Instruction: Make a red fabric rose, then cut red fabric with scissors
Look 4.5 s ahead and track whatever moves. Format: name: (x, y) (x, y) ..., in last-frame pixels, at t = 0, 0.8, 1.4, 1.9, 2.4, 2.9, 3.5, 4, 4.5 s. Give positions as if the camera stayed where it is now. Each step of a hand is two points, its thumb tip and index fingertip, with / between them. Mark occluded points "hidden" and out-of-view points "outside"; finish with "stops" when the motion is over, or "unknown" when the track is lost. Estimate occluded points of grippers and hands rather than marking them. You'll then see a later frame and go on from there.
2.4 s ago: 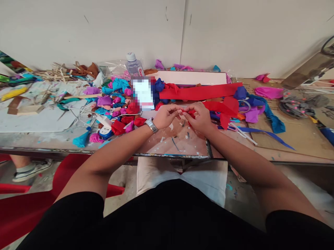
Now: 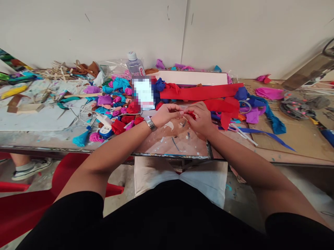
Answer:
left hand: (185, 114)/(183, 113) (184, 113)/(182, 112) (185, 113)/(183, 113) (185, 113)/(185, 112) (185, 113)/(187, 110) (185, 113)/(188, 109) (185, 114)/(190, 112) (185, 113)/(189, 108) (186, 114)/(186, 113)

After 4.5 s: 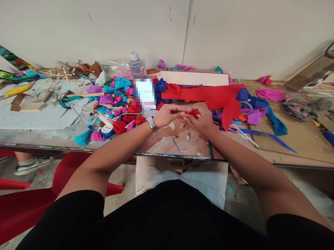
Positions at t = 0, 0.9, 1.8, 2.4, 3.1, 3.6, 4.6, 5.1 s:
left hand: (187, 115)/(187, 113) (187, 112)/(186, 112) (187, 112)/(186, 111) (187, 113)/(188, 111) (185, 109)/(186, 109) (187, 113)/(190, 109) (186, 114)/(192, 107) (186, 113)/(188, 111)

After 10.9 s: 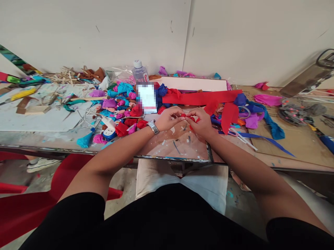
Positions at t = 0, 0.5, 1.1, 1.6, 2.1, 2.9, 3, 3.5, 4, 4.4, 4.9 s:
left hand: (187, 119)/(185, 117) (185, 115)/(185, 116) (185, 117)/(188, 119) (186, 117)/(185, 117) (185, 113)/(183, 116) (186, 114)/(180, 119) (186, 115)/(181, 118) (186, 114)/(183, 116) (185, 113)/(182, 114) (186, 117)/(184, 117) (185, 114)/(184, 115)

